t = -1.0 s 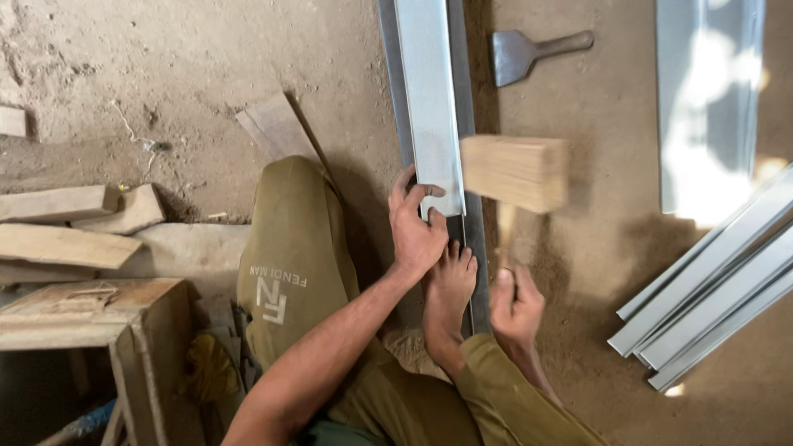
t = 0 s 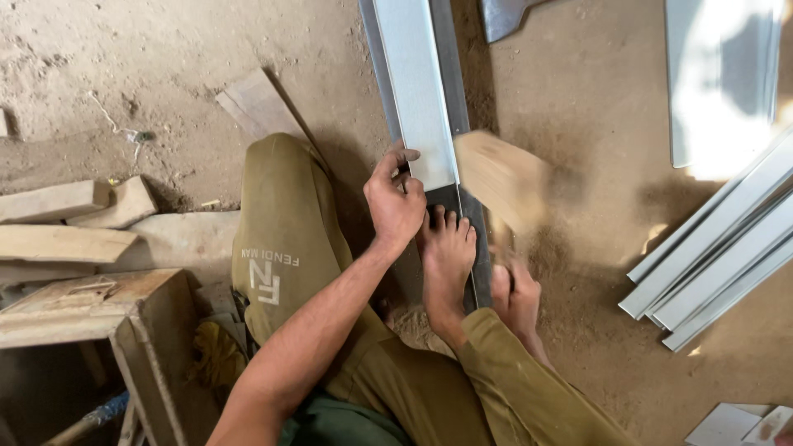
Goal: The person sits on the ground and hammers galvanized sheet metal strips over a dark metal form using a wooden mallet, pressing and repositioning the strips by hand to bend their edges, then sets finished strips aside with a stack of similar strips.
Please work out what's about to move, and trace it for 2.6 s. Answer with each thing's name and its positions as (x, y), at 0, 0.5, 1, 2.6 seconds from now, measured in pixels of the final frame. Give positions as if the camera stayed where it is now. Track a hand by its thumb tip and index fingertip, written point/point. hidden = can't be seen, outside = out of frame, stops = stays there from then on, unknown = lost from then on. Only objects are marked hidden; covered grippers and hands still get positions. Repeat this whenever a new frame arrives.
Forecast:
wooden mallet: (501, 192) (524, 197) (541, 208) outside
galvanized sheet metal strip: (413, 74) (424, 90) (429, 82) outside
left hand: (405, 182)/(414, 159) (435, 35)/(410, 1) outside outside
right hand: (503, 270)/(498, 251) (507, 264)/(508, 242) (530, 274)/(533, 279) outside

